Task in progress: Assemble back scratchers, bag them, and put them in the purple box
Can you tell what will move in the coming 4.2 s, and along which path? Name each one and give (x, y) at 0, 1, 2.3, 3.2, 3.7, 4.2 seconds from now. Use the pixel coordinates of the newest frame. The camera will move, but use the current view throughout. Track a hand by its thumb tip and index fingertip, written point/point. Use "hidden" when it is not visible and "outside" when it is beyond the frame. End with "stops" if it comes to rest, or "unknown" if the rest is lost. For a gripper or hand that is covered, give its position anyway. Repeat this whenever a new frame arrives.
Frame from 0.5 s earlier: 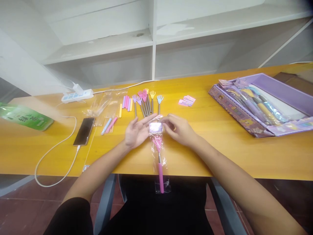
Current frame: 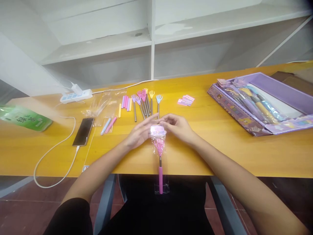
pink back scratcher in clear bag: (160, 159) (155, 151) (153, 152) (178, 121) hidden hidden
left hand: (152, 124)/(159, 114) (153, 125)/(152, 126) (156, 127)/(156, 123) (135, 112)/(140, 115) (143, 117)/(147, 119) (148, 120)/(151, 123)
right hand: (159, 123)/(159, 121) (162, 124)/(158, 125) (162, 129)/(150, 124) (177, 122)/(178, 125) unknown

